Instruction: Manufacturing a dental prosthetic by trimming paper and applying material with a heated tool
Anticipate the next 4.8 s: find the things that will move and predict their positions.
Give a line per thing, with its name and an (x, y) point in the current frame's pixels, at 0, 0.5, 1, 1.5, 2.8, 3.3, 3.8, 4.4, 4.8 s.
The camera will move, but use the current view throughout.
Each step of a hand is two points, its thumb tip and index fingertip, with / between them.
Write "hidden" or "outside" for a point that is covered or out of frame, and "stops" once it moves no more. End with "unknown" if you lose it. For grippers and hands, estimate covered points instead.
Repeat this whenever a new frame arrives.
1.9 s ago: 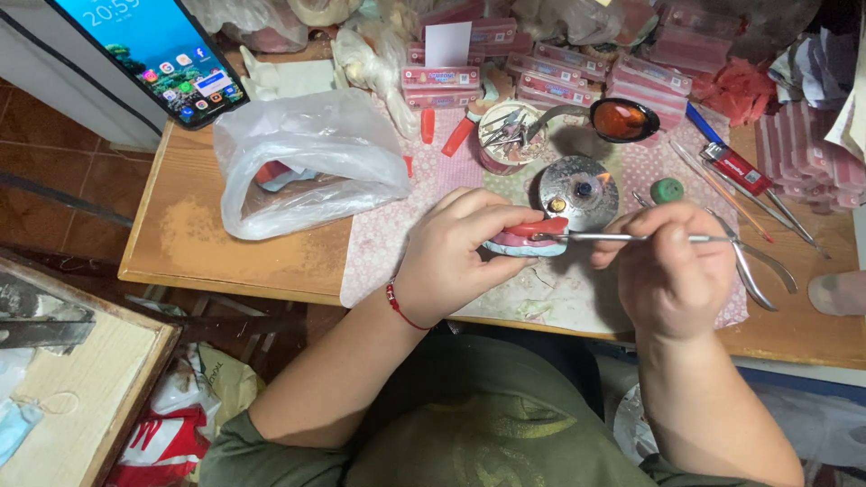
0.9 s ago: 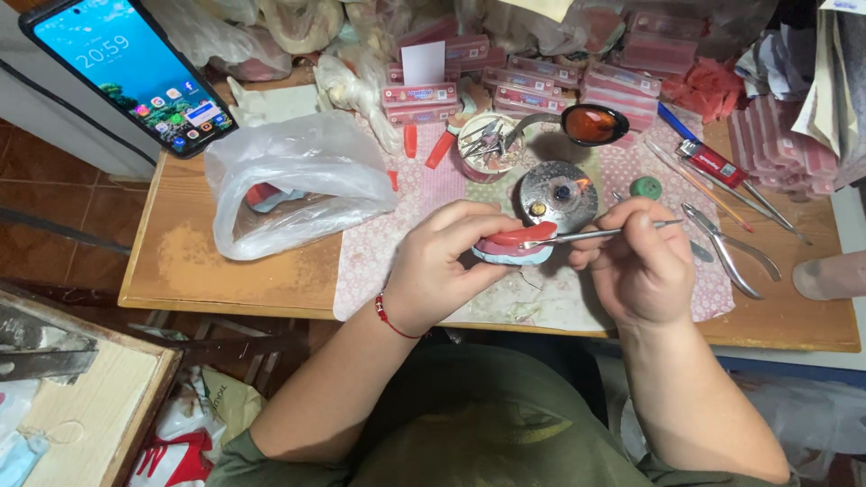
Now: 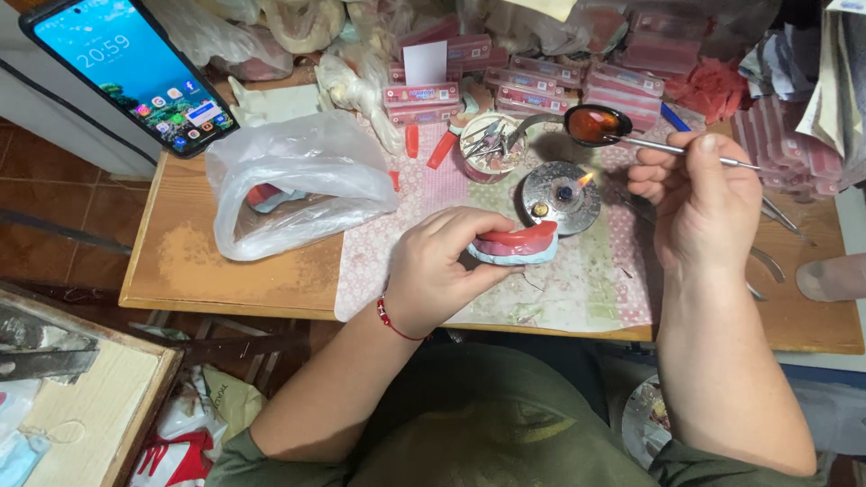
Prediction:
metal wax spatula: (681, 152) (608, 235) (606, 242) (602, 232) (601, 237) (616, 238) (610, 227) (687, 150) (670, 190)
right hand: (703, 135)/(676, 141) (639, 222)/(612, 228) (634, 232)/(608, 235) (642, 219)/(609, 223) (636, 227)/(609, 229) (642, 227)/(617, 231) (649, 214)/(617, 217) (713, 134)/(680, 139) (686, 177)/(656, 179)

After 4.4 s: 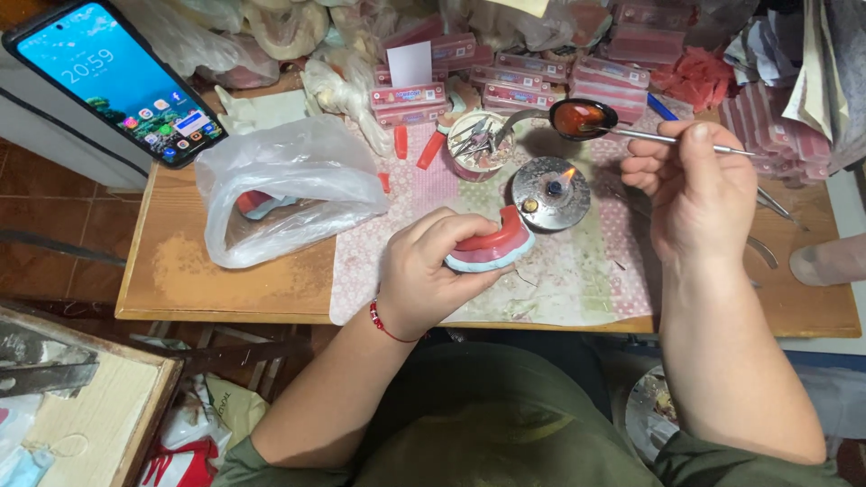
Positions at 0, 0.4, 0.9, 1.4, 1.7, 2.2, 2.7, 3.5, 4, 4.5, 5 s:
metal wax spatula: (671, 141) (655, 181) (596, 246) (583, 239) (611, 218) (661, 138) (580, 230) (587, 254) (666, 146) (583, 236) (567, 266)
left hand: (511, 261)/(491, 229) (508, 259)/(500, 227) (509, 259)/(501, 228) (507, 257)/(502, 226) (508, 261)/(500, 228) (497, 256)/(491, 216) (498, 258)/(494, 219) (495, 256)/(496, 221) (491, 252)/(492, 219) (497, 254)/(495, 221) (496, 258)/(497, 223)
right hand: (695, 125)/(664, 131) (670, 168)/(641, 172) (617, 243)/(594, 240) (618, 233)/(586, 232) (650, 201)/(618, 205) (687, 124)/(655, 128) (602, 221)/(576, 222) (607, 252)/(581, 249) (678, 130)/(657, 134) (606, 227)/(580, 230) (569, 275)/(548, 263)

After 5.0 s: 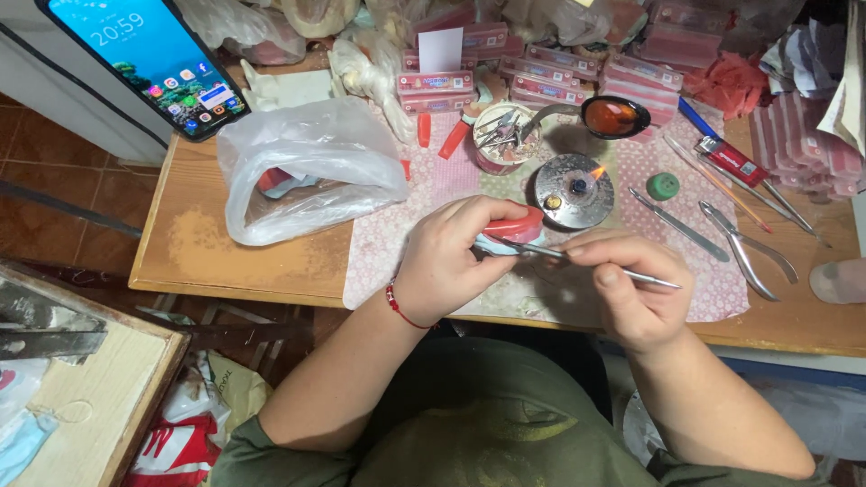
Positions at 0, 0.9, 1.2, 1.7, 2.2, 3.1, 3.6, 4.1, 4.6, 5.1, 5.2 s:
blue dental cast with red wax rim: (509, 230) (512, 231) (514, 229) (513, 229) (507, 224) (521, 243) (514, 237) (530, 209) (540, 199) (524, 193) (522, 193)
metal wax spatula: (593, 264) (599, 269) (603, 269) (684, 223) (726, 174) (598, 202) (633, 203) (680, 204) (672, 203) (672, 201) (702, 191)
left hand: (519, 251)/(524, 215) (520, 252)/(529, 217) (524, 252)/(529, 218) (526, 257)/(524, 217) (520, 255)/(514, 211) (523, 303)/(519, 187) (516, 281)/(492, 176) (509, 242)/(524, 169) (525, 242)/(537, 148) (514, 239)/(522, 138) (511, 239)/(516, 145)
right hand: (595, 273)/(572, 260) (604, 278)/(579, 264) (615, 276)/(584, 264) (706, 217)/(675, 214) (739, 160)/(720, 161) (553, 274)/(559, 251) (582, 256)/(596, 242) (692, 194)/(665, 189) (696, 195)/(662, 189) (702, 193)/(674, 190) (715, 180)/(692, 180)

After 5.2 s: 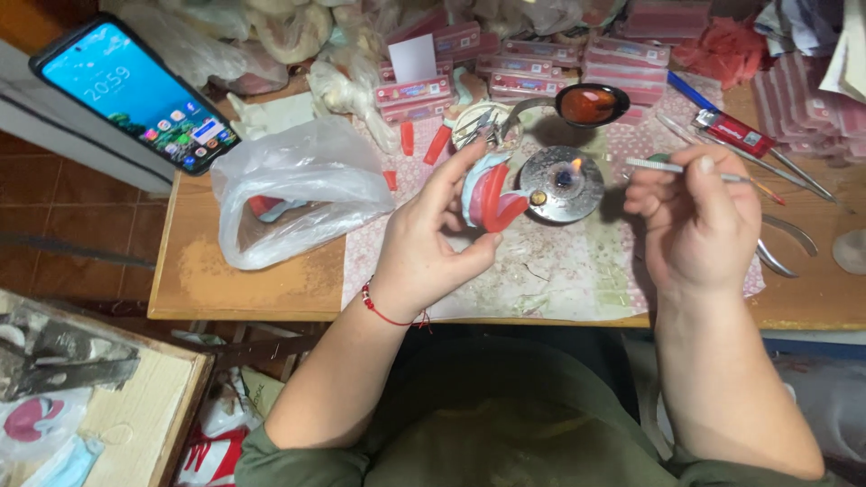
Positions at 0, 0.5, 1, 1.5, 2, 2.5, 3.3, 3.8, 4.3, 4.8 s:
metal wax spatula: (686, 170) (679, 127) (606, 211) (651, 188) (680, 127) (600, 214) (687, 143) (615, 214) (684, 137) (663, 174)
left hand: (488, 241)/(480, 146) (471, 241)/(479, 163) (470, 242)/(495, 177) (468, 240)/(492, 175) (473, 237)/(480, 168) (471, 241)/(489, 172) (475, 238)/(485, 171) stops
right hand: (696, 158)/(675, 160) (696, 113)/(675, 118) (614, 202)/(592, 203) (658, 180)/(642, 178) (698, 112)/(676, 117) (608, 205)/(591, 207) (697, 131)/(673, 132) (627, 210)/(610, 208) (703, 131)/(679, 129) (679, 159)/(650, 162)

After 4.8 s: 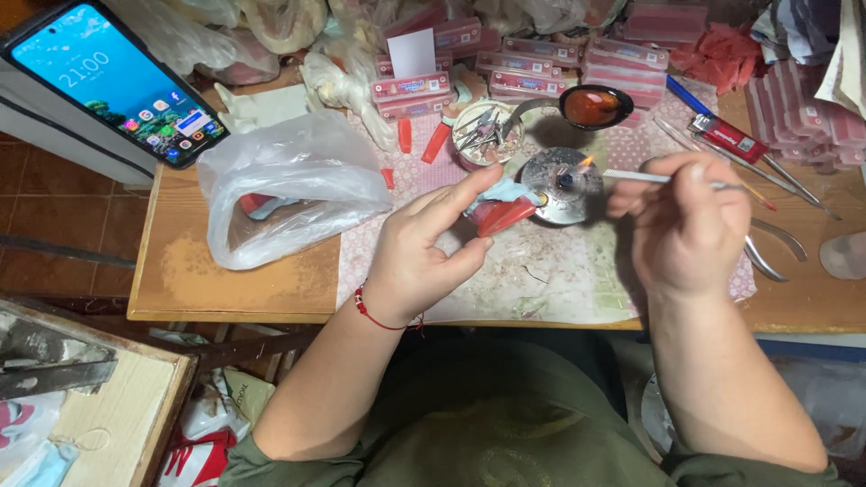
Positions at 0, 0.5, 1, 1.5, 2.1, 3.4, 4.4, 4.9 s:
metal wax spatula: (670, 180) (620, 213) (620, 220) (597, 244) (608, 239) (678, 183) (670, 182) (690, 141)
left hand: (480, 238)/(493, 174) (479, 239)/(494, 176) (479, 239)/(489, 171) (483, 239)/(489, 173) (484, 238)/(488, 174) (480, 239)/(485, 171) (481, 232)/(466, 156) (485, 234)/(464, 165)
right hand: (687, 166)/(656, 167) (643, 209)/(624, 204) (646, 216)/(616, 211) (616, 250)/(588, 235) (625, 246)/(600, 232) (707, 167)/(660, 172) (683, 164)/(660, 173) (709, 117)/(682, 127)

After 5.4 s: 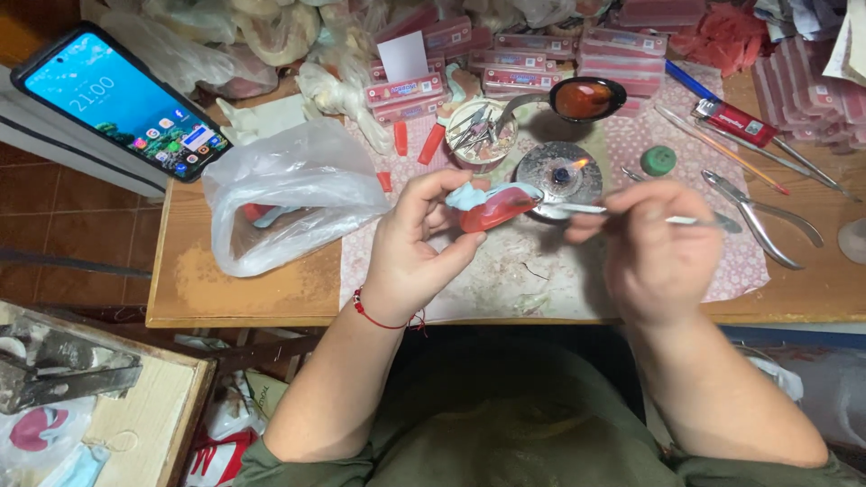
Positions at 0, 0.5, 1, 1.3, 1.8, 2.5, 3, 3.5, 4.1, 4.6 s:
blue dental cast with red wax rim: (494, 204) (495, 208) (497, 205) (494, 206) (492, 205) (485, 202) (506, 234) (504, 273) (494, 249) (500, 230)
metal wax spatula: (631, 215) (604, 229) (602, 234) (614, 220) (654, 204) (720, 144) (598, 209) (580, 222) (702, 175) (593, 226)
left hand: (480, 234)/(464, 181) (482, 234)/(474, 182) (485, 234)/(478, 176) (487, 235)/(477, 172) (482, 238)/(472, 174) (483, 238)/(458, 162) (498, 272)/(485, 205) (494, 338)/(507, 177) (497, 303)/(521, 210) (505, 290)/(522, 175)
right hand: (647, 201)/(617, 205) (601, 223)/(574, 224) (605, 227)/(579, 226) (625, 218)/(596, 218) (665, 189)/(643, 193) (743, 131)/(712, 131) (533, 253)/(584, 238) (529, 272)/(574, 255) (677, 162)/(659, 130) (529, 267)/(570, 255)

